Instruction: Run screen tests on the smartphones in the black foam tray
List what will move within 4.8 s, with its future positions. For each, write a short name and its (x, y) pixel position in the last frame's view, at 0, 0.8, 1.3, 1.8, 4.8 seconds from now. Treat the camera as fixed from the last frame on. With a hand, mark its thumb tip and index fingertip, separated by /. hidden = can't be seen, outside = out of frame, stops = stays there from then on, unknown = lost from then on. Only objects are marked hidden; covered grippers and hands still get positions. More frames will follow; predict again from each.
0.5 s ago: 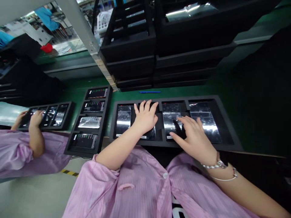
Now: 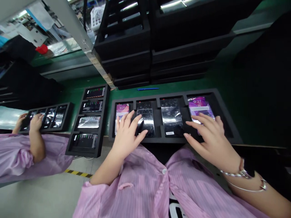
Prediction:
left hand: (145, 129)/(141, 115) (144, 142)/(141, 129) (144, 119)/(138, 102) (145, 132)/(142, 124) (121, 134)/(117, 120)
right hand: (186, 134)/(185, 124) (181, 140)/(182, 127) (184, 119)/(184, 104) (180, 131)/(178, 125) unknown

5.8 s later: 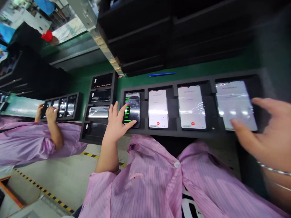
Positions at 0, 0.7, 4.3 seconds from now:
left hand: (136, 121)/(127, 105) (166, 127)/(164, 115) (65, 109)/(63, 109)
right hand: (228, 125)/(253, 99) (266, 124)/(264, 120) (247, 116)/(256, 110)

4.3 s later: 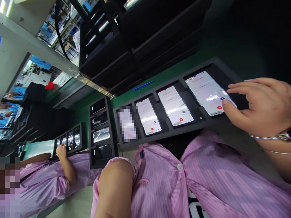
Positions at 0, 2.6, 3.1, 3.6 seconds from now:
left hand: (74, 142)/(73, 142) (125, 111)/(122, 111) (130, 113)/(125, 113) (148, 112)/(140, 106)
right hand: (223, 101)/(228, 94) (212, 93)/(214, 77) unknown

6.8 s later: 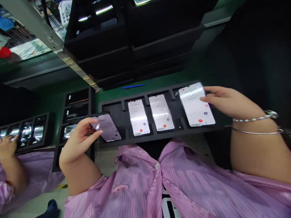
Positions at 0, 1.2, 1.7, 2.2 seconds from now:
black smartphone: (106, 127) hidden (114, 120) (114, 122)
black smartphone: (161, 113) hidden hidden (182, 106)
black smartphone: (196, 105) hidden (191, 109) (191, 109)

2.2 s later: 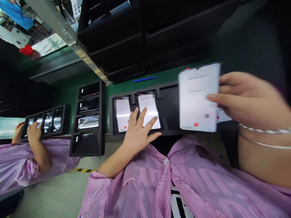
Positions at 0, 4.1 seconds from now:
black smartphone: (123, 114) (117, 119)
left hand: (159, 133)/(156, 119) (106, 110)/(116, 108)

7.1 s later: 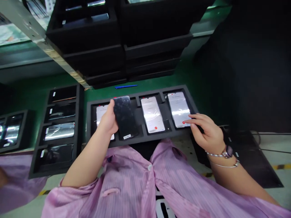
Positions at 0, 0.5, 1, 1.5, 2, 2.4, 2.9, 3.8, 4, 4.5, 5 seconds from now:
left hand: (112, 96)/(126, 100) (132, 144)/(131, 135) (110, 147)/(106, 140) (123, 147)/(120, 138) (130, 144)/(127, 135) (102, 147)/(100, 140) (132, 125)/(127, 112) (131, 123)/(124, 111) (132, 127)/(124, 112) (130, 136)/(123, 126) (130, 136)/(124, 126)
right hand: (190, 125)/(186, 122) (163, 138)/(157, 133) (163, 139)/(159, 129) (158, 141)/(152, 134) (185, 131)/(177, 123) (180, 131)/(175, 122) (155, 118)/(158, 108) (153, 118)/(157, 107) (155, 122)/(156, 109) (155, 138)/(154, 126) (155, 138)/(155, 128)

